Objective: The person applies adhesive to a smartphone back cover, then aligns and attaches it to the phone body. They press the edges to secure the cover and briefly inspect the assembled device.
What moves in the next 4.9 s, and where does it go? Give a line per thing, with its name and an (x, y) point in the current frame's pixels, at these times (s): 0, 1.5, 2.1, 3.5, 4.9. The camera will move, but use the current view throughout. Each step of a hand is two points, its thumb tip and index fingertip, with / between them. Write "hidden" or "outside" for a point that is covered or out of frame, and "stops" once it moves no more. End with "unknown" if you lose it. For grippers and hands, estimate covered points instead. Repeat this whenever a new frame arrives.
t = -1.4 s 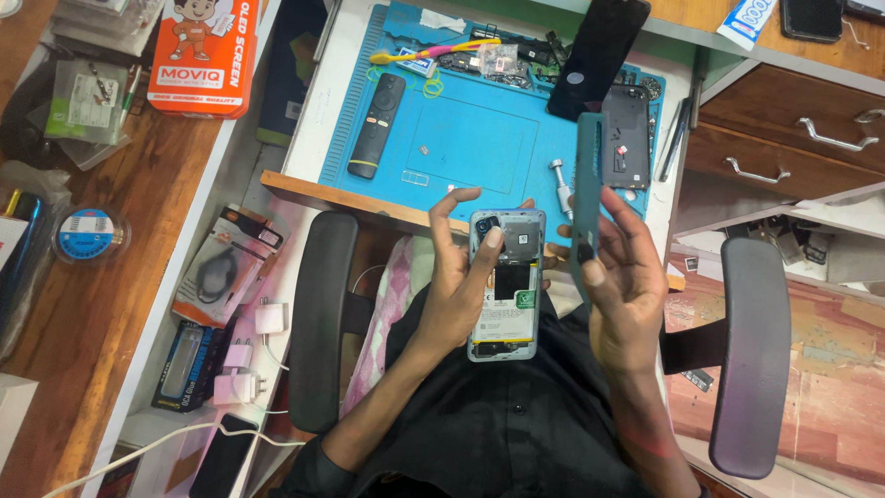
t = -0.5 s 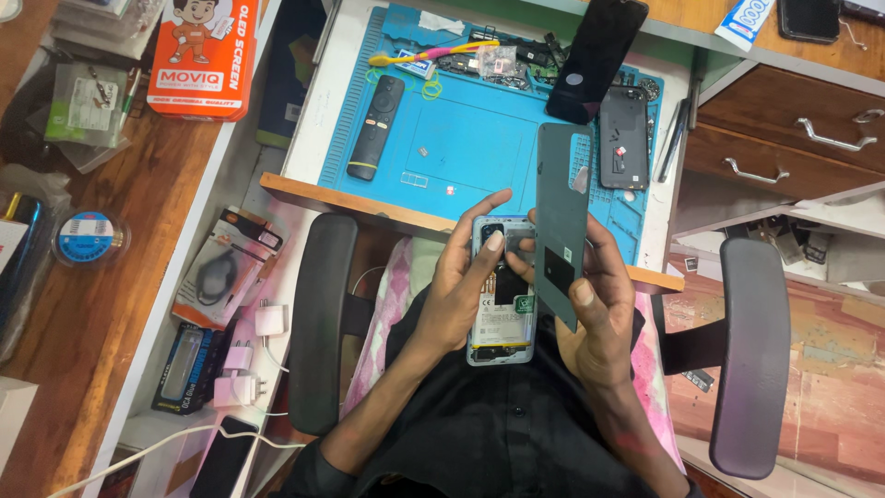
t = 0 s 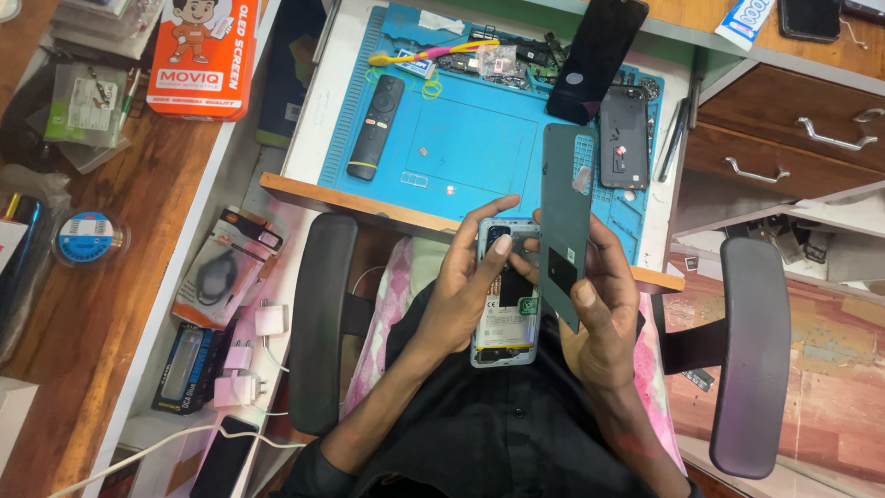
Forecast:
left hand: (505, 240)/(518, 201) (504, 239)/(516, 205) (501, 238)/(512, 201) (488, 232)/(512, 204) (491, 232)/(517, 213)

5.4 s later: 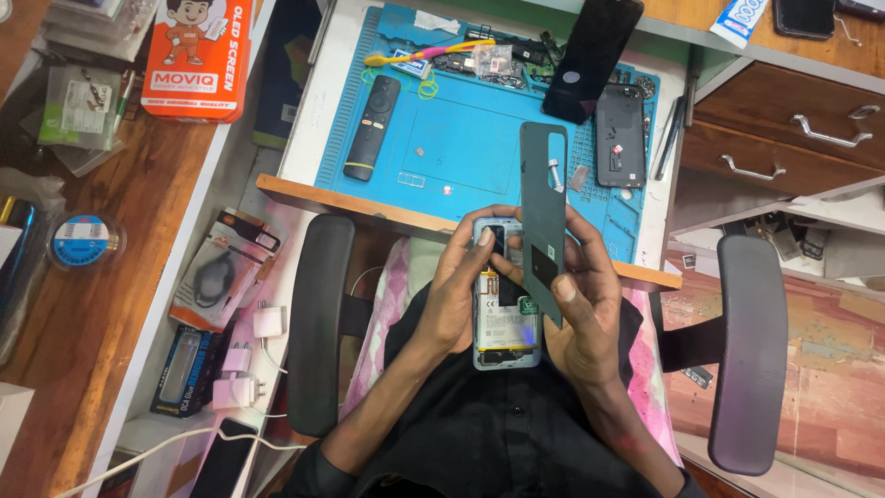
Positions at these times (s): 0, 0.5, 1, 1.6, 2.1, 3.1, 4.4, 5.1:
blue smartphone body: (506, 293) (506, 290) (503, 287) (511, 290) (517, 298) (511, 294) (474, 257) (469, 252)
iridescent blue phone back cover: (543, 221) (549, 221) (569, 223) (584, 220) (600, 198) (579, 193) (474, 254) (469, 251)
small rectangular camera lens cover: (494, 242) (492, 242) (485, 239) (492, 236) (502, 246) (495, 246) (434, 226) (437, 226)
left hand: (484, 231)/(515, 213) (472, 228)/(509, 208) (482, 233)/(504, 201) (498, 241)/(490, 179) (510, 252)/(512, 192) (474, 236)/(505, 194) (394, 214)/(435, 166) (412, 221)/(444, 168)
right hand: (560, 280)/(557, 209) (567, 279)/(558, 207) (583, 286)/(584, 208) (598, 285)/(592, 208) (614, 279)/(599, 193) (593, 264)/(587, 181) (469, 314)/(514, 238) (466, 328)/(497, 242)

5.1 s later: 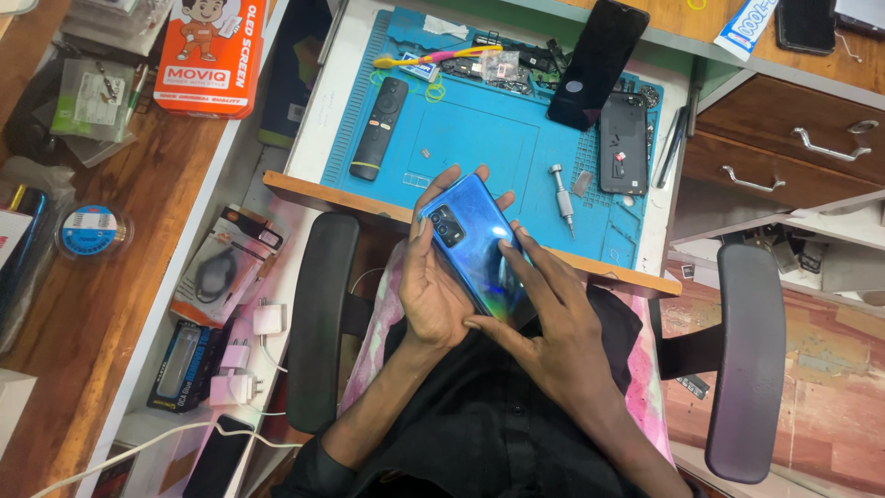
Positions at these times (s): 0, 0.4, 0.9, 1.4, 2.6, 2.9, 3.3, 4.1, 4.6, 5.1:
blue smartphone body: (478, 253) (479, 254) (495, 274) (513, 285) (514, 297) (517, 289) (520, 281) (546, 278) (544, 298) (541, 299)
iridescent blue phone back cover: (478, 252) (479, 252) (495, 274) (513, 285) (514, 298) (517, 292) (520, 286) (546, 283) (544, 300) (541, 299)
small rectangular camera lens cover: (447, 227) (444, 227) (468, 245) (488, 252) hidden hidden (488, 283) (513, 277) (531, 272) (528, 261)
left hand: (423, 220)/(455, 169) (418, 221)/(450, 169) (446, 233)/(487, 192) (461, 239)/(496, 195) (484, 252)/(502, 227) (507, 258)/(498, 216) (531, 270)/(520, 230) (513, 265)/(535, 237) (517, 262)/(533, 226) (546, 269)/(534, 204)
right hand: (473, 329)/(505, 244) (471, 336)/(501, 245) (511, 258)/(542, 211) (503, 243)/(518, 207) (532, 237)/(514, 226) (533, 236)/(513, 227) (555, 251)/(533, 240) (594, 258)/(567, 241) (597, 243)/(568, 229) (593, 241)/(565, 222)

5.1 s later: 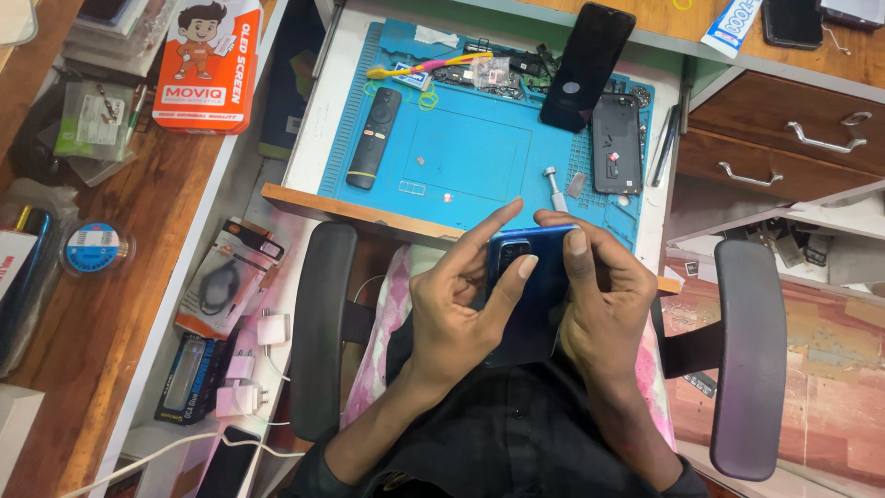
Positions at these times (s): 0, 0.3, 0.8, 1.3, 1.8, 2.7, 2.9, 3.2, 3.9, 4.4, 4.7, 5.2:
blue smartphone body: (527, 296) (529, 296) (526, 295) (526, 290) (526, 288) (527, 273) (524, 276) (519, 274) (491, 278) (497, 282) (518, 293) (522, 297)
iridescent blue phone back cover: (527, 296) (529, 297) (526, 295) (526, 290) (526, 288) (527, 273) (524, 276) (519, 274) (491, 278) (497, 282) (518, 293) (522, 297)
small rectangular camera lens cover: (513, 259) (512, 266) (515, 247) (522, 238) (516, 234) (521, 217) (525, 218) (527, 226) (550, 268) hidden hidden hidden
left hand: (529, 266)/(515, 204) (526, 269)/(522, 229) (535, 258)/(507, 194) (520, 270)/(516, 218) (516, 268)/(509, 216) (520, 281)/(498, 203) (518, 284)/(494, 207) (513, 281)/(487, 206) (467, 278)/(463, 212) (472, 283)/(472, 214) (490, 299)/(486, 220) (500, 304)/(505, 230)
right hand: (574, 237)/(549, 220) (575, 242)/(555, 228) (573, 225)/(544, 214) (573, 217)/(539, 216) (564, 228)/(540, 201) (515, 236)/(538, 182) (517, 235)/(528, 189) (519, 242)/(529, 214) (574, 274)/(573, 277) (530, 223)/(532, 206) (530, 247)/(534, 231) (580, 224)/(549, 242)

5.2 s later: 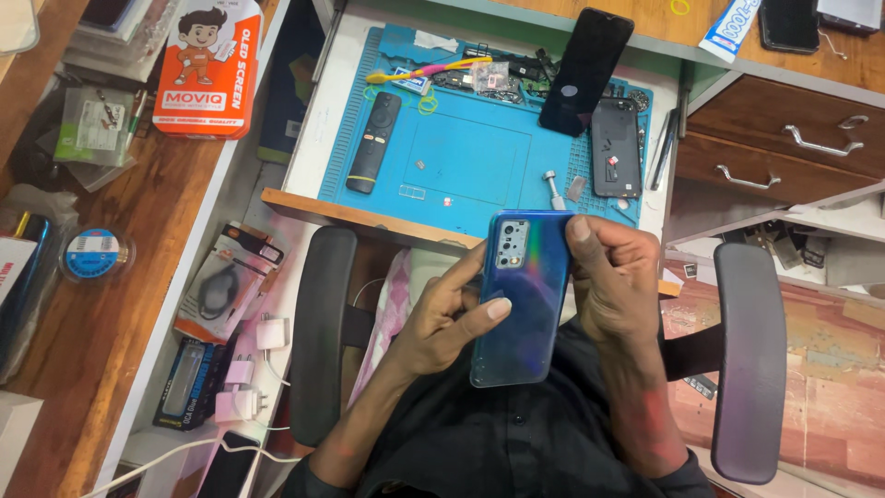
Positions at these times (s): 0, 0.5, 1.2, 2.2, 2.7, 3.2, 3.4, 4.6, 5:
blue smartphone body: (523, 297) (500, 262) (461, 225) (424, 238) (434, 242) (436, 242) (429, 242) (454, 228) (460, 230)
iridescent blue phone back cover: (523, 297) (500, 263) (462, 225) (422, 243) (432, 246) hidden hidden hidden hidden
left hand: (501, 305)/(506, 231) (470, 268)/(460, 201) (443, 239)/(417, 181) (422, 243)/(412, 199) (442, 246)/(423, 215) (417, 244)/(411, 209) (411, 250)/(400, 224) (403, 223)/(480, 183) (415, 226)/(483, 185)
right hand: (580, 225)/(550, 243) (536, 271)/(516, 242) (520, 282)/(502, 250) (518, 272)/(510, 242) (505, 284)/(516, 258) (502, 285)/(515, 260) (490, 281)/(499, 244) (486, 304)/(474, 260) (507, 286)/(482, 262)

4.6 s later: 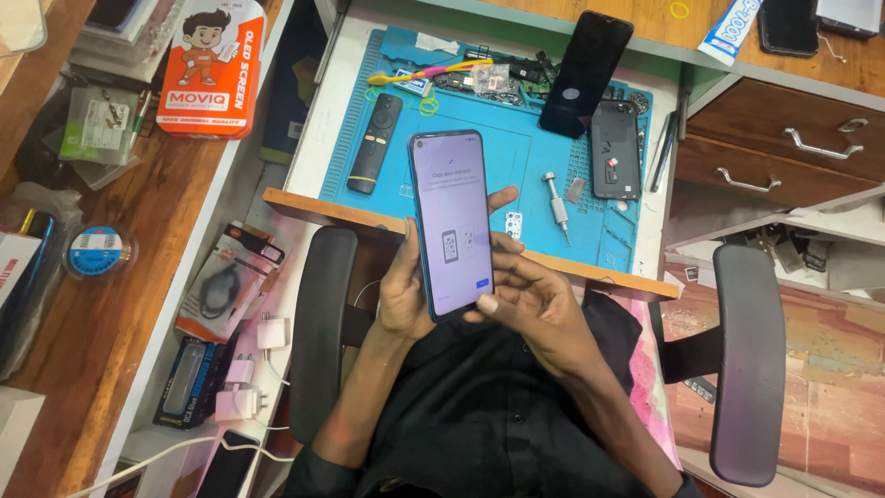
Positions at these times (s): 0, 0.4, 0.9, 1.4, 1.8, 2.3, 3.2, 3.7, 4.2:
blue smartphone body: (454, 224) (460, 225) (469, 186) (489, 185) (499, 191) stops
iridescent blue phone back cover: hidden hidden (471, 186) (492, 185) (502, 190) stops
small rectangular camera lens cover: (513, 224) (513, 224) (524, 215) (547, 215) (566, 217) (564, 200) (508, 173) (486, 116) (399, 106)
white and blue glue tube: (733, 26) (733, 26) (733, 26) (733, 26) (733, 26) (733, 26) (759, 16) (586, 179) (628, 192)
small white glue cap: hidden hidden hidden hidden hidden hidden outside (528, 151) hidden
left hand: (403, 219)/(480, 179) (414, 221)/(483, 181) (486, 188)/(445, 115) (513, 195)/(453, 108) (517, 198)/(468, 111) (540, 197)/(542, 142) (509, 183)/(516, 158) (489, 133)/(497, 93) (396, 120)/(410, 95)
right hand: (486, 301)/(474, 257) (507, 282)/(482, 259) (513, 230)/(519, 195) (534, 227)/(545, 202) (575, 222)/(569, 197) (573, 204)/(571, 164) (751, 70)/(736, 28) (622, 178)/(600, 170) (662, 202)/(655, 189)

